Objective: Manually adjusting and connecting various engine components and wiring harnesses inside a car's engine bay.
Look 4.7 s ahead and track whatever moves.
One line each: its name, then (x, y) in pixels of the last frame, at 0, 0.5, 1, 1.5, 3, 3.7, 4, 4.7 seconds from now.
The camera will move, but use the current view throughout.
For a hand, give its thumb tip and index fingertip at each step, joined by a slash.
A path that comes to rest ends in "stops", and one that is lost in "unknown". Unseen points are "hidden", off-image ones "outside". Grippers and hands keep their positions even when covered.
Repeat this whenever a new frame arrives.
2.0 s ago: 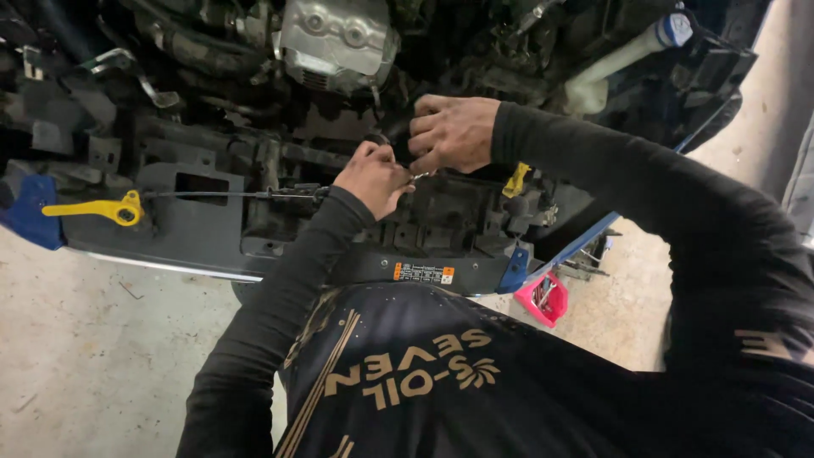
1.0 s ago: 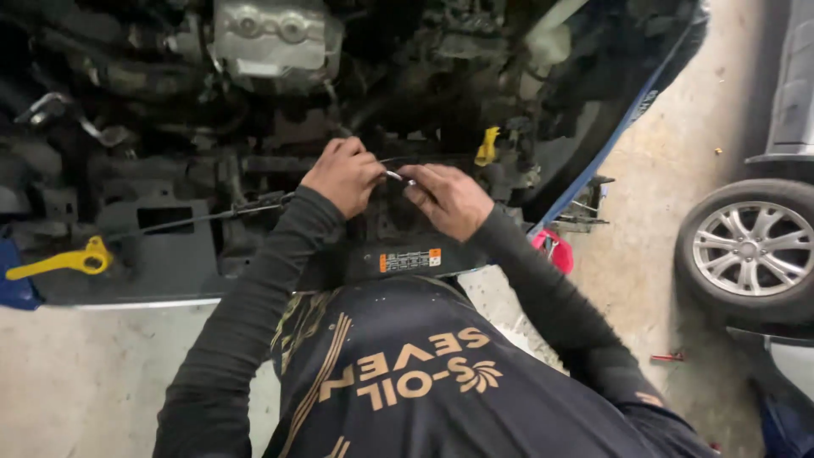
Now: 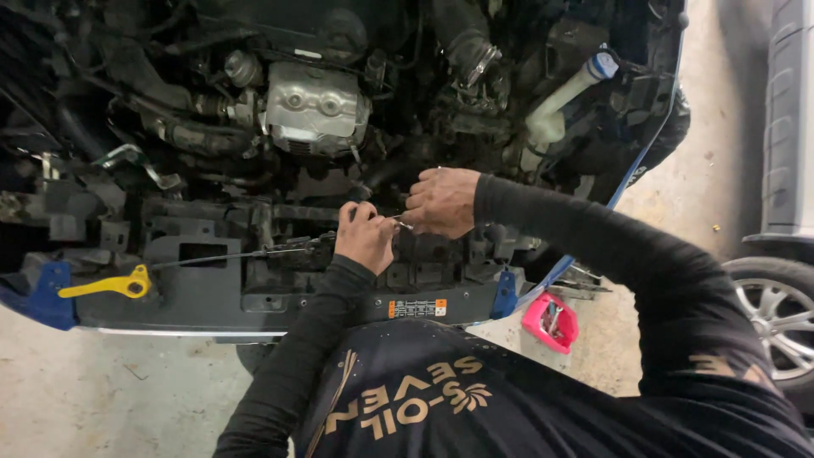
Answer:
left hand: (391, 232)/(392, 229) (393, 230)/(390, 229) (391, 234)/(389, 231) (385, 238)/(390, 229) (389, 245)/(391, 236) (382, 247)/(388, 241) (380, 239)/(378, 234) (384, 238)/(385, 230)
right hand: (423, 234)/(412, 223) (425, 238)/(409, 227) (414, 240)/(403, 227) (400, 239)/(401, 235) (406, 247)/(406, 236) (433, 181)/(422, 167) (471, 187)/(466, 178) (519, 256)/(522, 247)

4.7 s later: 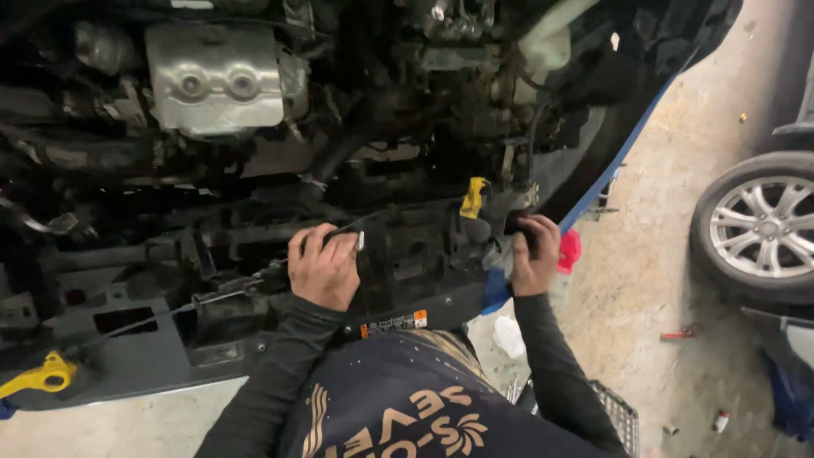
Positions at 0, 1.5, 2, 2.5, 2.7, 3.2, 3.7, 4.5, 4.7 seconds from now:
silver L-shaped socket wrench: hidden hidden hidden hidden (440, 160) (650, 310) (561, 255) (536, 237) (506, 239)
small metal part with bent bracket: (357, 240) hidden (583, 339) (601, 299) (607, 286) (627, 294) (577, 245) (470, 300) (471, 276)
left hand: (354, 244)/(354, 236) (374, 334)/(367, 319) (349, 369)/(342, 357) (419, 380)/(413, 373) (478, 374)/(472, 367) (632, 309)/(620, 303) (561, 278)/(549, 265) (465, 313)/(464, 296) (474, 285)/(464, 267)
right hand: (520, 235)/(524, 224) (530, 311)/(533, 311) (592, 343)/(598, 341) unknown

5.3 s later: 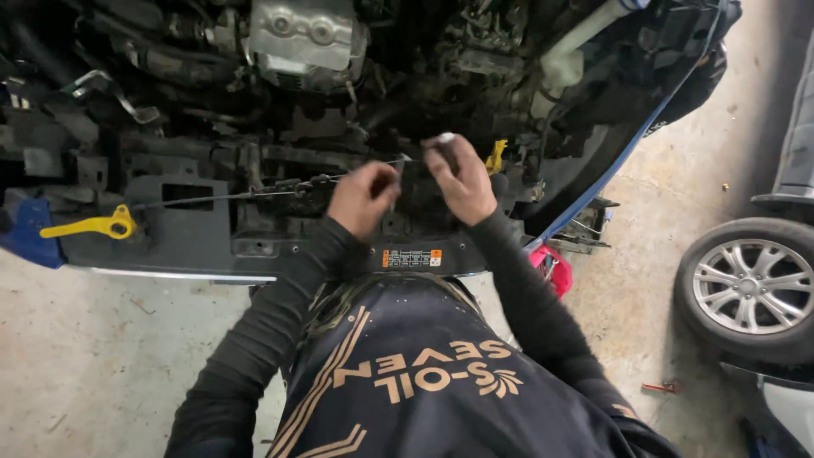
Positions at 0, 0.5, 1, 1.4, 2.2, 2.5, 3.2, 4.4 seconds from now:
silver L-shaped socket wrench: (444, 145) (401, 141) (401, 145) (401, 150) (386, 132) (386, 129) (406, 139) (392, 167)
small metal part with bent bracket: (394, 176) (378, 155) (385, 155) (385, 156) (380, 164) stops
left hand: (399, 190)/(395, 175) (381, 168)/(373, 154) (388, 169)/(388, 148) (383, 163)/(382, 155) (380, 166)/(377, 164) (381, 171)/(381, 165) (372, 177)/(373, 174) (374, 174)/(391, 159)
right hand: (432, 154)/(431, 149) (389, 151)/(387, 143) (399, 156)/(389, 143) (425, 153)/(404, 150) (403, 137)/(382, 153) (404, 144)/(381, 157) (394, 175)/(392, 163) (379, 173)/(393, 176)

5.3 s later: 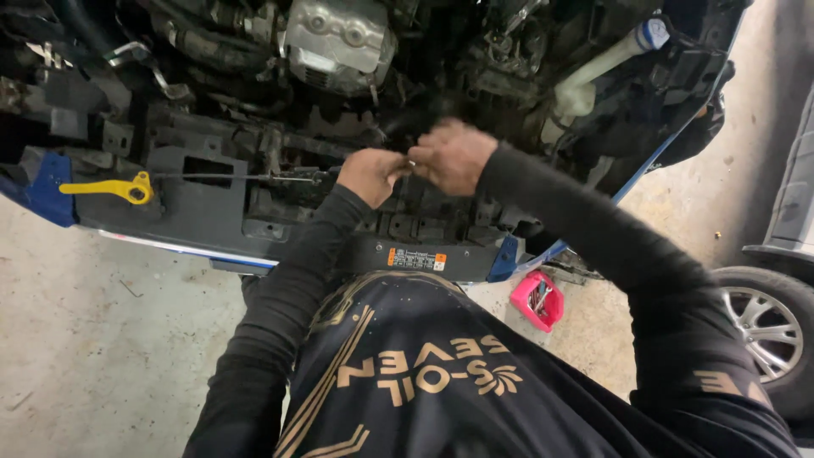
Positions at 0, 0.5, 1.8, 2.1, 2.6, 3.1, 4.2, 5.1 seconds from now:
silver L-shaped socket wrench: (418, 162) (408, 178) (438, 137) (420, 178) (448, 153) (438, 126) (443, 134) (452, 154)
left hand: (406, 170)/(406, 166) (391, 184)/(405, 173) (407, 177)/(401, 173) (400, 182)/(407, 177) (413, 178)/(412, 170) (413, 177)/(409, 170) (401, 182)/(405, 179) (404, 184)/(413, 173)
right hand: (418, 173)/(419, 163) (399, 183)/(403, 183) (436, 179)/(420, 173) (429, 191)/(423, 182) (426, 179)/(428, 171) (440, 165)/(424, 159) (441, 180)/(429, 169) (434, 182)/(429, 173)

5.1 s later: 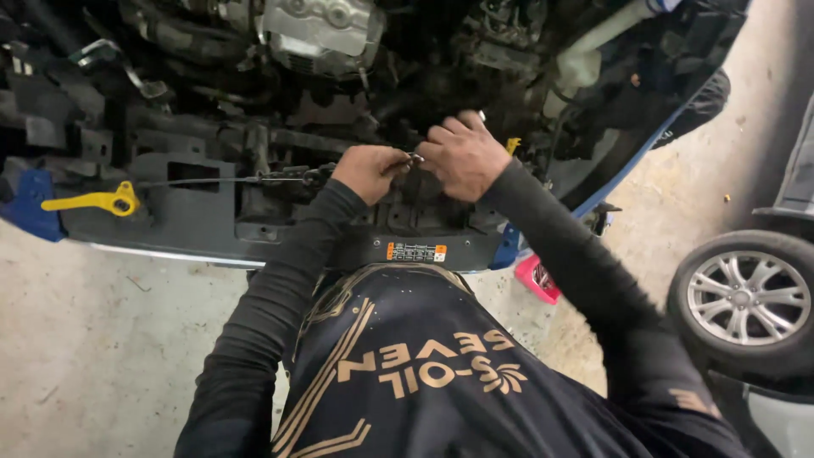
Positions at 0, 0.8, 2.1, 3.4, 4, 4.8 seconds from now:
silver L-shaped socket wrench: (448, 140) (423, 110) (414, 173) (448, 114) (440, 118) (401, 168)
small metal part with bent bracket: (410, 159) (399, 160) (400, 168) (402, 160) (399, 158) (390, 166)
right hand: (429, 171)/(424, 161) (436, 161)/(417, 152) (409, 186)/(409, 175) (442, 164)/(427, 156) (433, 167)/(419, 156) (393, 171)/(401, 172)

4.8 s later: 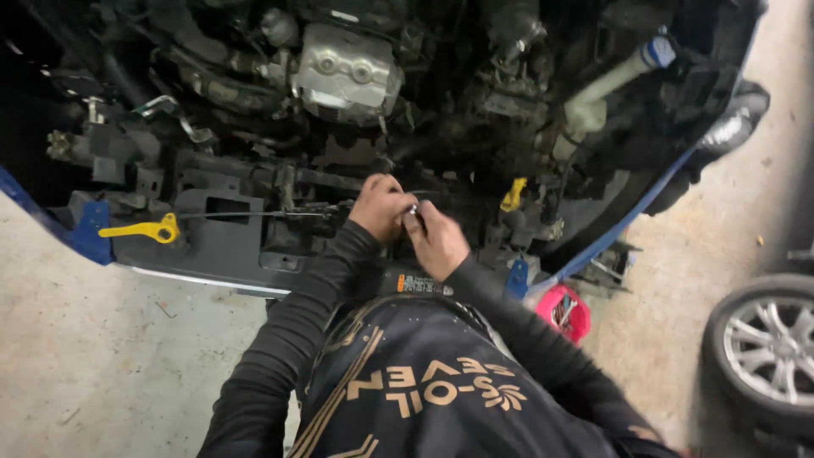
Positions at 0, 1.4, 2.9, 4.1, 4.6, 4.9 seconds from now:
silver L-shaped socket wrench: (415, 212) (416, 212) (421, 214) (433, 178) (428, 216) (418, 219)
right hand: (407, 215)/(415, 215) (410, 214)/(416, 210) (411, 220)/(419, 222) (451, 207)/(420, 207) (432, 230)/(431, 220) (411, 222)/(416, 224)

